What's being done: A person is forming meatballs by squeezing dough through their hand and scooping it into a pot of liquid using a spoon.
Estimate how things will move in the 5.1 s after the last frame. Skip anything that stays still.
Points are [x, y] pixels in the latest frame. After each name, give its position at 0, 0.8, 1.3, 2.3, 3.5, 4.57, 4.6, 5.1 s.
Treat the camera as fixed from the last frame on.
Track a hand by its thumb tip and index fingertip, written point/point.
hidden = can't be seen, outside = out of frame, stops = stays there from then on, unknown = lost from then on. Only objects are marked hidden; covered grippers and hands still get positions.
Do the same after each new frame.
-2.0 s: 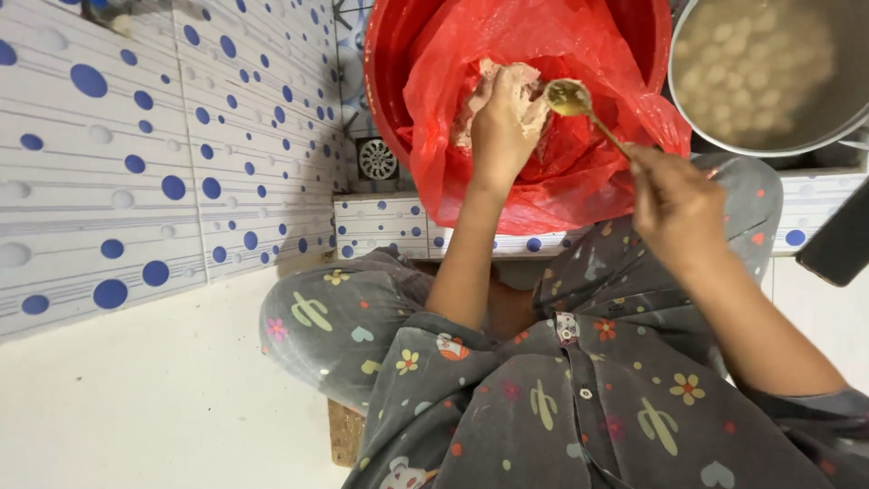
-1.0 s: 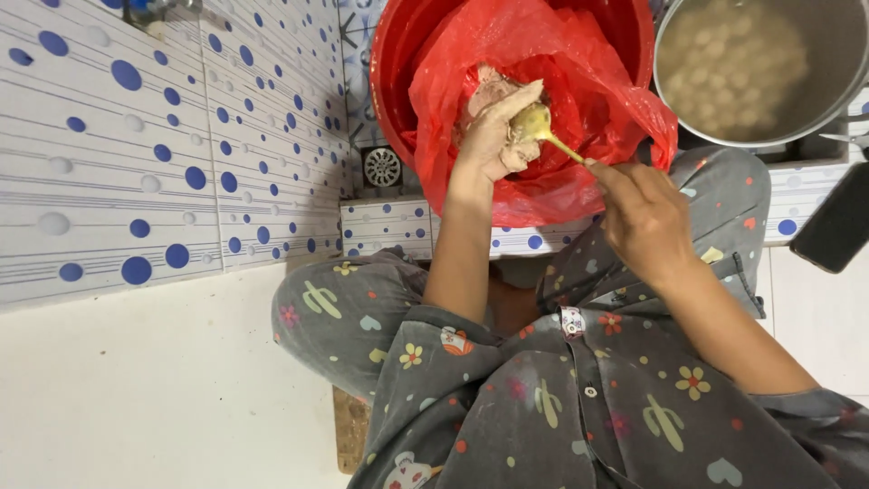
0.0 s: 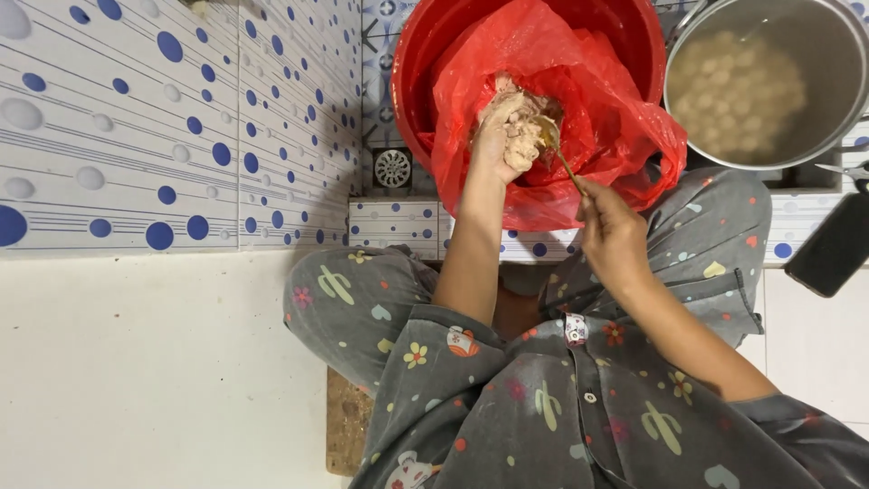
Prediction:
gold metal spoon: [561, 158] [594, 111] [551, 160] [565, 145] [748, 97] [741, 95] stops
pale pink meatball dough: [521, 128] [515, 117] [513, 121] [522, 119] [529, 108] [528, 102] stops
left hand: [524, 95]/[533, 98] [490, 78]/[502, 89] [471, 96]/[489, 117] [520, 99]/[539, 100] [548, 82]/[548, 102] [557, 92]/[554, 87] [559, 97]/[557, 87] [575, 104]/[552, 106]
right hand: [586, 202]/[577, 180] [627, 164]/[617, 139] [576, 201]/[567, 184] [627, 183]/[595, 153] [748, 140]/[747, 128] stops

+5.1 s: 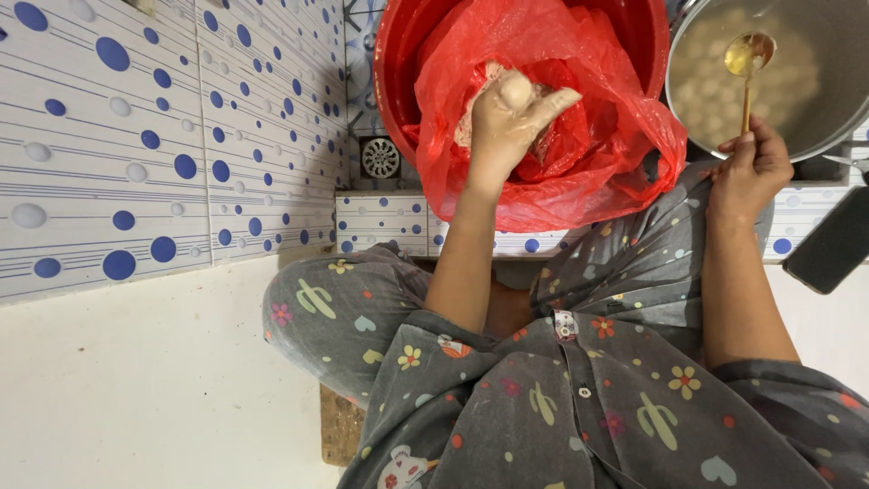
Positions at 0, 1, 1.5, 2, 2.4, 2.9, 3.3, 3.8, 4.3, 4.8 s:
gold metal spoon: [748, 84] [747, 84] [746, 83] [738, 68] [607, 81] [568, 109] [601, 124] [719, 80] [759, 63] [587, 172]
pale pink meatball dough: [511, 101] [509, 99] [512, 101] [516, 98] [518, 101] [501, 99] [507, 100] [515, 101] [515, 101] [530, 109]
small round meatball: hidden hidden hidden hidden [539, 101] [529, 105] [573, 104] [698, 66] hidden hidden
left hand: [567, 103]/[542, 104] [552, 76]/[544, 106] [568, 110]/[545, 103] [571, 96]/[557, 102] [581, 114]/[562, 103] [570, 118]/[561, 109] [521, 136]/[529, 138] [528, 126]/[519, 140] [545, 108]/[533, 93] [564, 125]/[573, 102]
right hand: [750, 133]/[747, 119] [749, 133]/[746, 118] [750, 132]/[747, 118] [749, 127]/[746, 111] [677, 134]/[648, 111] [615, 151]/[602, 131] [644, 158]/[636, 149] [739, 101]/[729, 94] [770, 85]/[763, 73] [626, 185]/[614, 186]

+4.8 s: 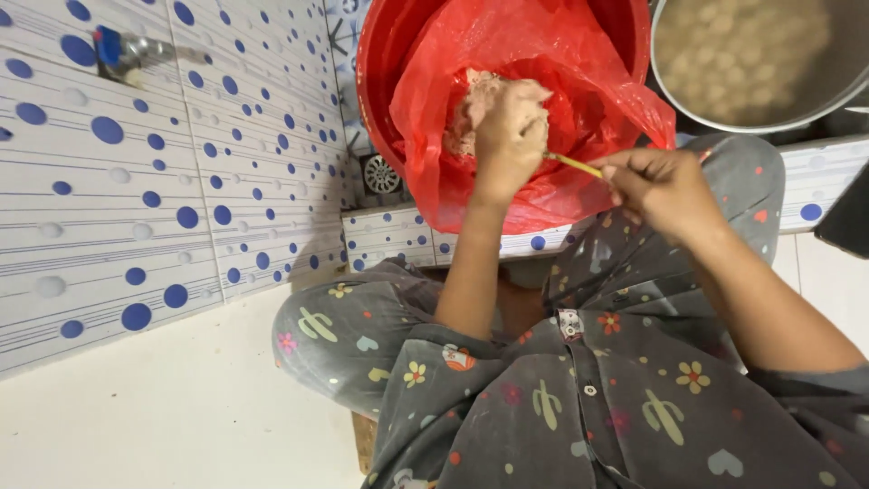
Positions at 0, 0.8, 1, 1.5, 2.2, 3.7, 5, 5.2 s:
gold metal spoon: [566, 160] [547, 180] [539, 174] [633, 85] [705, 60] [695, 65] [686, 62] [634, 72]
pale pink meatball dough: [500, 106] [505, 129] [504, 131] [487, 131] [490, 133] [479, 128] [471, 132] [485, 128]
left hand: [537, 116]/[542, 93] [461, 88]/[495, 108] [465, 103]/[492, 115] [472, 117]/[475, 96] [497, 118]/[519, 126] [533, 139]/[524, 135] [511, 119]/[516, 161] [548, 142]/[526, 108]
right hand: [607, 168]/[595, 171] [585, 209]/[571, 197] [593, 202]/[574, 192] [682, 130]/[674, 117] [727, 103]/[720, 92] [720, 102]/[712, 94] [717, 106]/[708, 96] [686, 112]/[676, 103]

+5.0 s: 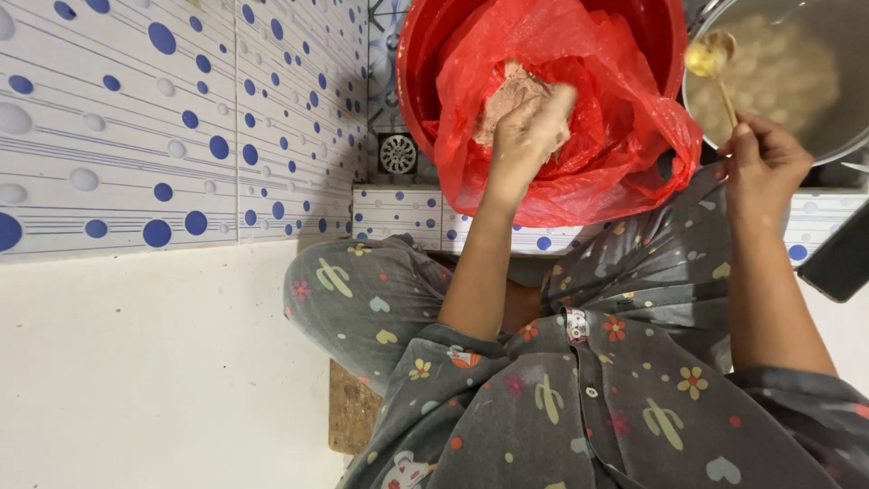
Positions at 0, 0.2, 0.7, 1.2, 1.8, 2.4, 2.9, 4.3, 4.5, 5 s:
gold metal spoon: [720, 82] [681, 74] [586, 100] [581, 141] [828, 54] [804, 70] [782, 83] [776, 80] [779, 80] [789, 73]
pale pink meatball dough: [521, 103] [532, 104] [517, 103] [524, 107] [527, 103] [534, 99] [525, 109] [511, 143] [510, 142] [527, 121]
small round meatball: hidden hidden [540, 119] [552, 133] [809, 41] hidden hidden hidden hidden hidden
left hand: [565, 95]/[558, 140] [592, 126]/[574, 92] [580, 132]/[580, 119] [549, 149]/[548, 154] [540, 145]/[530, 154] [548, 138]/[533, 153] [536, 128]/[538, 117] [524, 144]/[525, 134] [525, 149]/[523, 138] [529, 153]/[530, 132]
right hand: [742, 127]/[734, 117] [723, 119]/[715, 110] [665, 148]/[636, 133] [623, 168]/[614, 159] [846, 95]/[839, 79] [857, 78]/[848, 61] [788, 125]/[784, 117] [786, 114]/[781, 115] [787, 116]/[784, 112] [793, 114]/[791, 109]

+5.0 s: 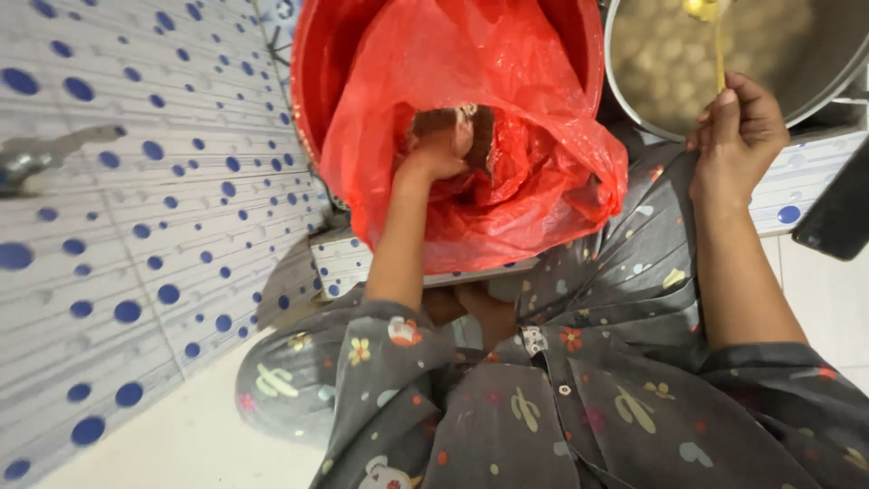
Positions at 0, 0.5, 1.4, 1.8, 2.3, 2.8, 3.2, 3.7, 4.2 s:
gold metal spoon: [717, 38] [731, 34] [725, 28] [729, 23] [730, 26] [729, 29] [720, 46] [549, 76] [504, 89]
pale pink meatball dough: [455, 133] [426, 156] [431, 163] [428, 161] [421, 162] [443, 149] [408, 156] [413, 148] [404, 140]
left hand: [464, 170]/[463, 141] [423, 145]/[395, 138] [394, 124]/[416, 97] [454, 141]/[433, 137] [415, 126]/[429, 137] [461, 131]/[440, 113] [427, 126]/[434, 138] [455, 128]/[434, 139] [441, 123]/[434, 132]
right hand: [729, 88]/[729, 80] [735, 90]/[710, 101] [730, 85]/[710, 98] [735, 82]/[715, 95] [737, 83]/[713, 96] [737, 85]/[714, 97] [735, 98]/[710, 102] [583, 133]/[576, 140] [554, 129]/[546, 142]

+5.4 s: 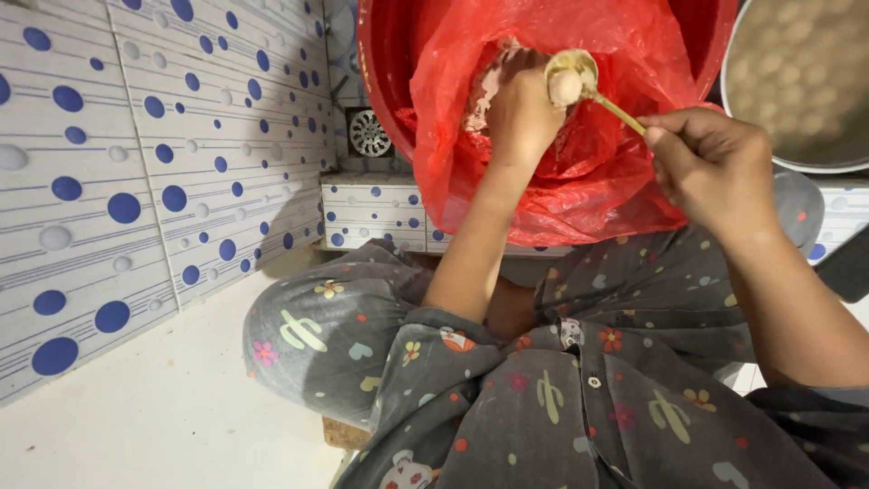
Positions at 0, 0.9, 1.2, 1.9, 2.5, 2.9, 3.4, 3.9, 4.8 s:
gold metal spoon: [600, 101] outside hidden hidden [837, 148] [830, 141] [840, 150] [839, 142] [848, 129]
pale pink meatball dough: [502, 84] [524, 84] [523, 82] [504, 91] [488, 102] [524, 122] [517, 141] [542, 143] [526, 126]
small round meatball: [565, 87] [859, 20] hidden hidden hidden hidden hidden hidden hidden
left hand: [561, 100]/[560, 97] [525, 114]/[528, 121] [527, 108]/[522, 105] [523, 115]/[515, 76] [507, 114]/[500, 102] [521, 85]/[521, 104] [522, 116]/[504, 94] [518, 104]/[525, 119] [523, 92]/[521, 81]
right hand: [651, 129]/[642, 135] outside outside [861, 255]/[839, 245] [801, 211]/[761, 213] [797, 204]/[758, 210] [804, 206]/[774, 201] [800, 197]/[773, 197] [802, 196]/[773, 201]

